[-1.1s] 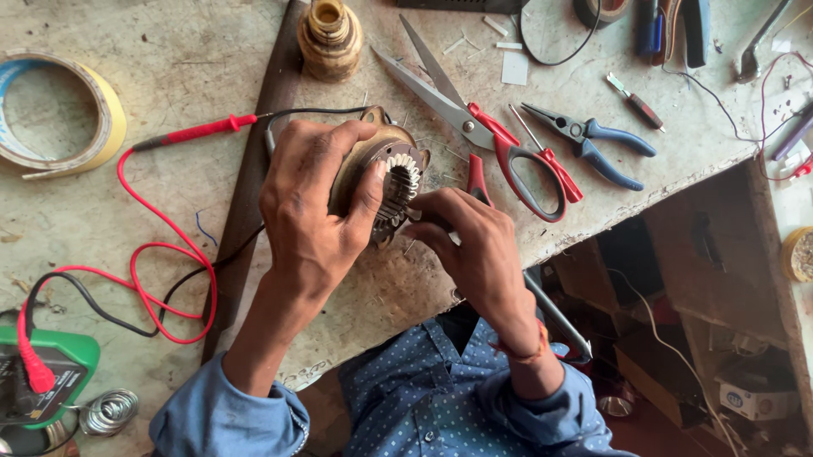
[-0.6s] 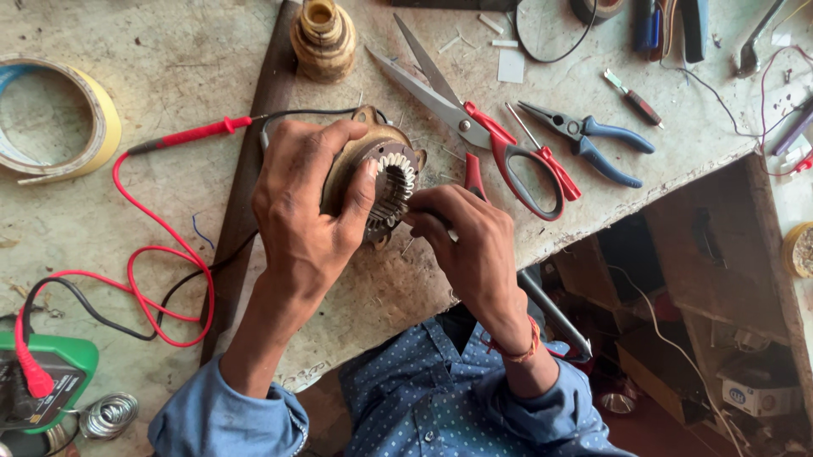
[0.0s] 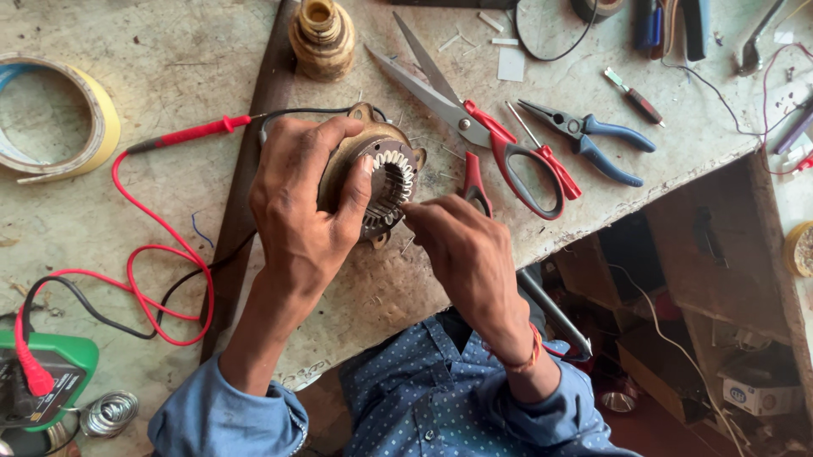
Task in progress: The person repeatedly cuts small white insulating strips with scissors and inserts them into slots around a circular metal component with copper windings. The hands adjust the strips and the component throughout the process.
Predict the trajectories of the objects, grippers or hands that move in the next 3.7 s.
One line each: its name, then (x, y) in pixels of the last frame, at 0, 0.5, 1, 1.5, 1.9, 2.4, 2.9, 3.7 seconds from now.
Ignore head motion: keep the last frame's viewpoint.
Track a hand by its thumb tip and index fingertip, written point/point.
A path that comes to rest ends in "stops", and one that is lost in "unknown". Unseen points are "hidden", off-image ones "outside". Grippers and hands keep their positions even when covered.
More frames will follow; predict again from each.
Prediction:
left hand: (368, 155)/(355, 125) (359, 151)/(346, 129) (338, 142)/(330, 117) (339, 139)/(335, 125) (348, 137)/(341, 133) (349, 132)/(343, 132) (349, 131)/(341, 119) (332, 130)/(331, 111)
right hand: (412, 229)/(403, 207) (396, 256)/(397, 208) (392, 247)/(393, 209) (433, 331)/(417, 292) (465, 424)/(437, 395) (471, 438)/(443, 419) (447, 304)/(431, 279) (414, 192)/(415, 152)

